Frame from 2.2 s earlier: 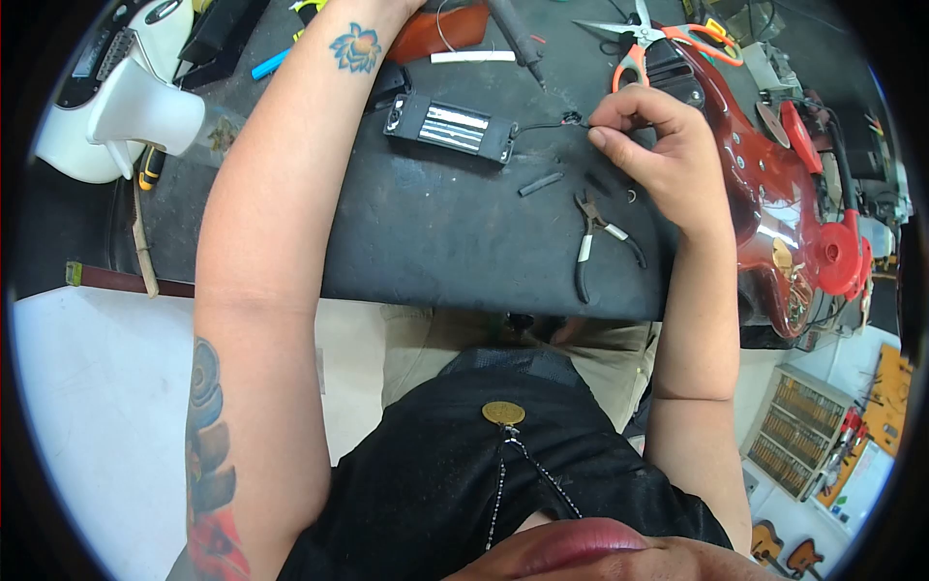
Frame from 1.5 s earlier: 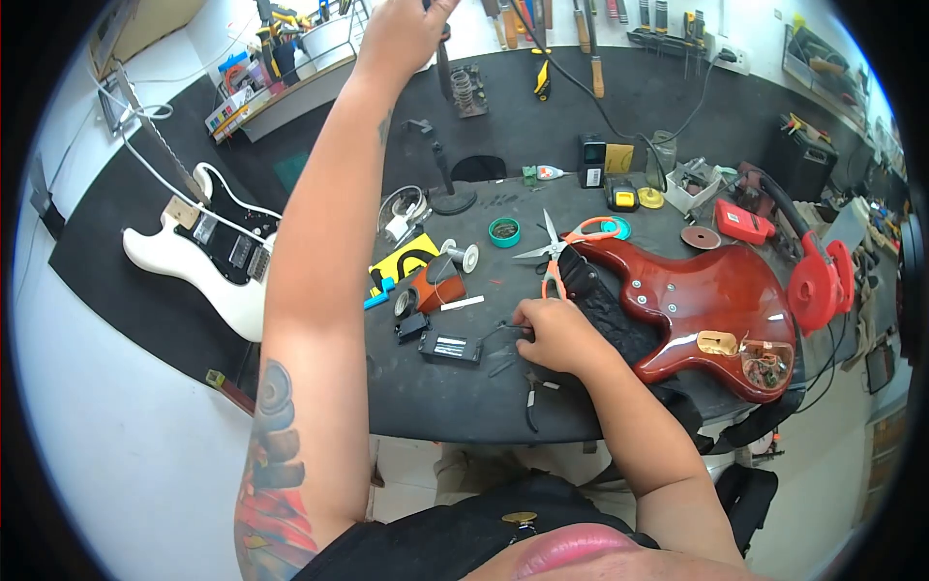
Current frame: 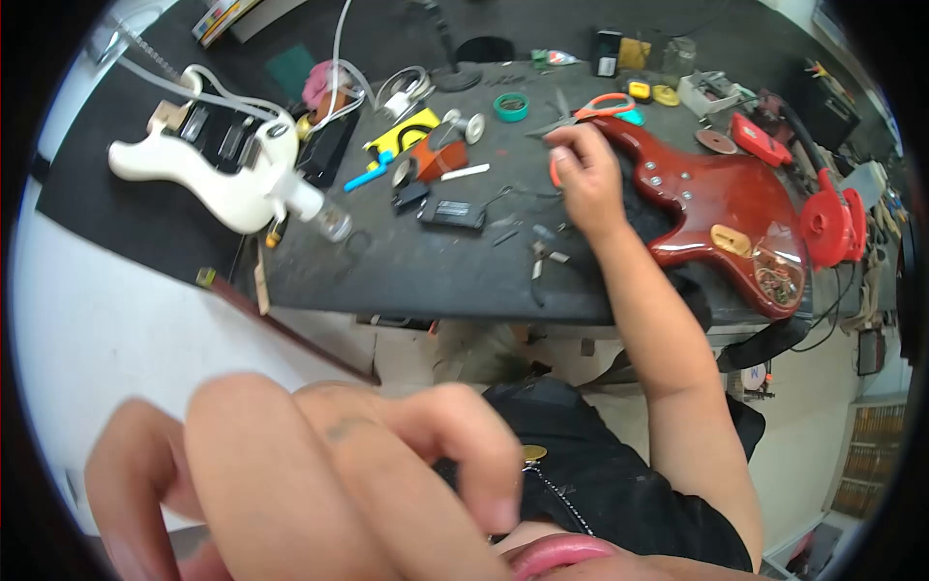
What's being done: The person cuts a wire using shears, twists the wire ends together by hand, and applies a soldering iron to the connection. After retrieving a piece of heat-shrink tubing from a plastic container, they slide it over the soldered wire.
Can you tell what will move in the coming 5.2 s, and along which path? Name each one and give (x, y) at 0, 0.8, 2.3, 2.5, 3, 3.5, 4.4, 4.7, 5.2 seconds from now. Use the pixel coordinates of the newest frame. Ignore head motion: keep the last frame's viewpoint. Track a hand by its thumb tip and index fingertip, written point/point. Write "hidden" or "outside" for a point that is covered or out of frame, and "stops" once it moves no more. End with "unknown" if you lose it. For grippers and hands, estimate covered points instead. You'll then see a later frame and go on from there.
clear plastic drawer with bagged red parts: hidden (710, 517) (710, 517) (710, 517) (710, 517) (710, 517) (726, 515) (730, 512) (739, 506)
left hand: (184, 577)/(124, 485) (556, 394)/(561, 386) (660, 465)/(667, 456) (662, 457)/(672, 449) (701, 425)/(716, 417) (708, 404)/(720, 395) (714, 404)/(725, 394) (717, 407)/(729, 398) (711, 401)/(722, 390)
right hand: (552, 155)/(551, 142) (685, 441)/(688, 437) (635, 530)/(632, 532) (658, 531)/(652, 529) (693, 527)/(688, 526) (705, 500)/(699, 512) (709, 494)/(707, 499) (708, 486)/(709, 486) (704, 517)/(699, 524)

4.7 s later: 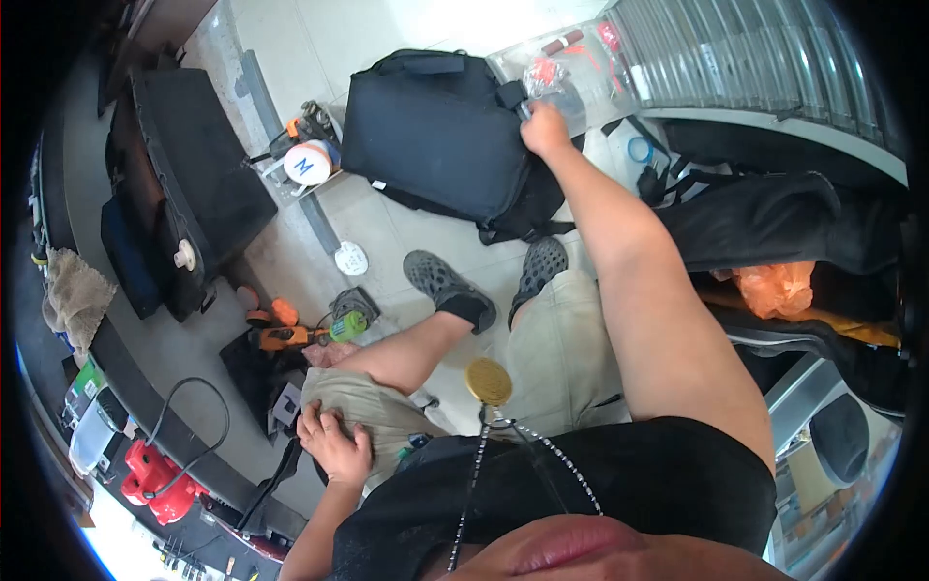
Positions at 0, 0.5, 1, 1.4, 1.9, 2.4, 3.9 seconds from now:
clear plastic drawer with bagged red parts: (566, 77) (540, 84) stops
clear plastic drawer with colorful tubing pieces: hidden hidden (619, 46) (623, 52) (615, 47) (591, 65) (591, 72)
right hand: (526, 119)/(527, 105) (594, 82)/(612, 79) (651, 76)/(627, 70) (645, 87)/(616, 75) (599, 69)/(624, 74) (556, 95)/(571, 90) (586, 34)/(583, 27)

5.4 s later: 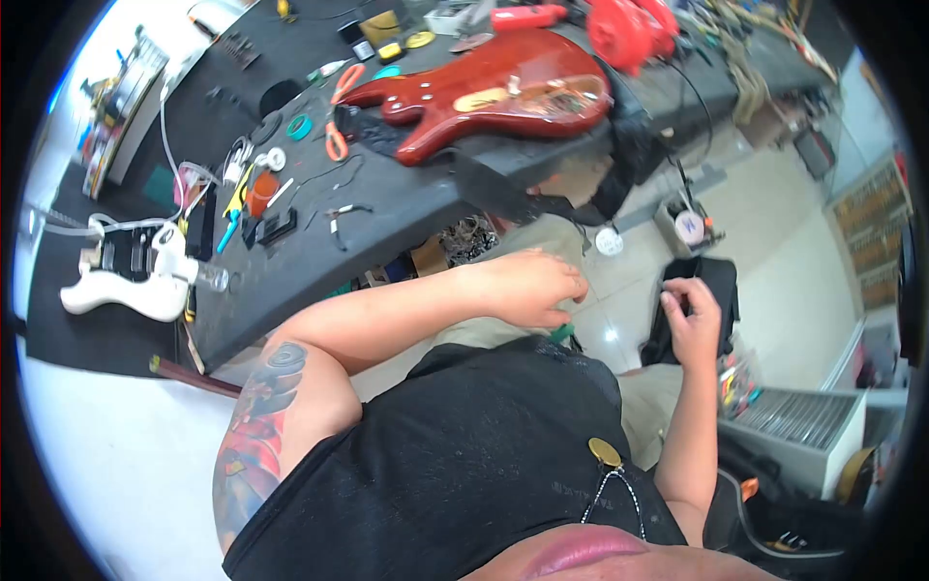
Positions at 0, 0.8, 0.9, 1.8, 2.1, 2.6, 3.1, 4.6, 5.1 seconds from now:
thin black wire of the battery box: (353, 164) (353, 164) (353, 164) (353, 164) (363, 179) (391, 170) (401, 183) (405, 188) (409, 194)
black heat-shrink tubing piece: (665, 289) hidden hidden hidden (501, 271) (367, 190) (365, 178) (376, 178) (368, 184)
left hand: (561, 313)/(572, 294) (474, 295)/(478, 287) (469, 294)/(475, 284) (440, 299)/(451, 295) (323, 176)/(336, 171) (336, 184)/(345, 181) (340, 183)/(353, 179) (346, 188)/(350, 175) (347, 188)/(350, 182)
right hand: (667, 298)/(670, 289) (541, 317)/(545, 321) (517, 292)/(521, 295) (511, 281)/(517, 276) (502, 277)/(506, 272) (369, 204)/(375, 192) (363, 188)/(370, 176) stops

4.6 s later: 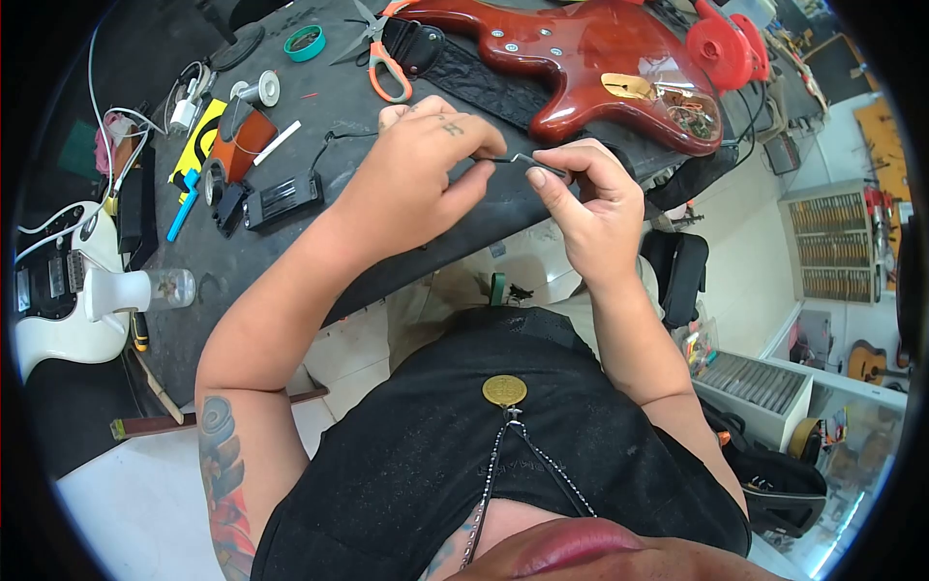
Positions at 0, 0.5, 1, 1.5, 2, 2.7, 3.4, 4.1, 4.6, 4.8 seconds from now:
thin black wire of the battery box: (501, 160) (506, 169) (504, 165) (504, 164) (505, 179) (494, 173) (498, 187) (492, 187) (495, 174) (490, 168)
black heat-shrink tubing piece: (546, 167) (539, 175) (531, 167) (515, 166) (514, 179) (529, 175) (512, 185) (516, 183) (525, 175) (523, 172)
left hand: (483, 167)/(504, 150) (489, 168)/(498, 161) (478, 167)/(488, 159) (474, 166)/(486, 158) (475, 188)/(495, 174) (489, 187)/(491, 167) (494, 191)/(497, 175) (493, 198)/(499, 173) (474, 177)/(491, 160) (477, 179)/(493, 162)
right hand: (529, 181)/(537, 160) (536, 187)/(538, 169) (523, 179)/(532, 158) (511, 177)/(517, 165) (515, 195)/(519, 181) (527, 196)/(530, 174) (515, 191)/(510, 174) (519, 194)/(519, 172) (522, 185)/(527, 171) (525, 181)/(530, 167)

